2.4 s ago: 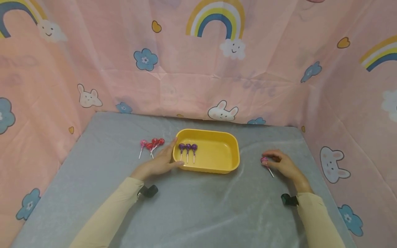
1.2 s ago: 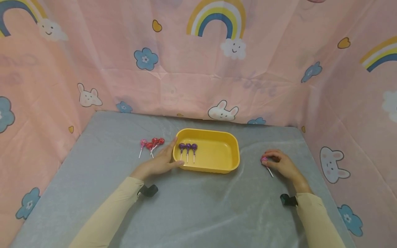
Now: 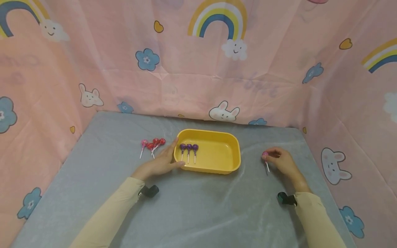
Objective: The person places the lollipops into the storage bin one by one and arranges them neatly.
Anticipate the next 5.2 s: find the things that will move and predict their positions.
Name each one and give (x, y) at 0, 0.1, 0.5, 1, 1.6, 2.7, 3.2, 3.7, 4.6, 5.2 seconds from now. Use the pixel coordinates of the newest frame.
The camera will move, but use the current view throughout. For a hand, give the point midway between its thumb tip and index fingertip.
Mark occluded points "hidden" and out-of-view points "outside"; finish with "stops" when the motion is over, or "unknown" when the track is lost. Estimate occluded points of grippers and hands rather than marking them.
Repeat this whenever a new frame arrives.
pink lollipop: (265, 158) (264, 156) (260, 152) (255, 145) (246, 142) (227, 139) (221, 138) (215, 136) (204, 142) (202, 147)
right hand: (269, 154) (268, 152) (263, 149) (258, 142) (250, 140) (231, 137) (225, 136) (219, 135) (208, 140) (206, 144)

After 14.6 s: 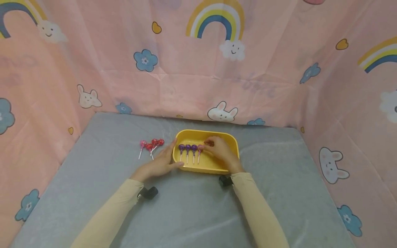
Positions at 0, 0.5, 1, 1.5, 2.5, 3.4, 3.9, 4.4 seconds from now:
right hand: (208, 145) (216, 143) (227, 144) (236, 148) (238, 154) unknown

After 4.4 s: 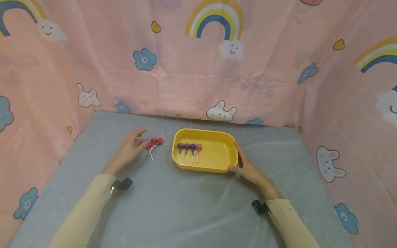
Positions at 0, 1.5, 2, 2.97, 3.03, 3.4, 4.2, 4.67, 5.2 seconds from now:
pink lollipop: (141, 144) (142, 143) (142, 143) (141, 144) (141, 144) (140, 144) (143, 138) (146, 135) (153, 132)
left hand: (154, 136) (151, 140) (150, 141) (151, 142) (151, 142) (151, 142) (152, 136) (156, 133) (162, 130)

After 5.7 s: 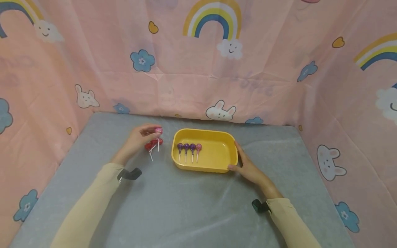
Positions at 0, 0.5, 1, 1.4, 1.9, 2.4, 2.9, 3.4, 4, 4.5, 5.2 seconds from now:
pink lollipop: (159, 132) (165, 132) (172, 132) (178, 132) (184, 132) (189, 132) (196, 134) (202, 137) (205, 140) (205, 143) (206, 144)
left hand: (167, 131) (173, 131) (181, 131) (187, 131) (193, 130) (198, 131) (205, 132) (211, 135) (214, 139) (214, 141) (214, 143)

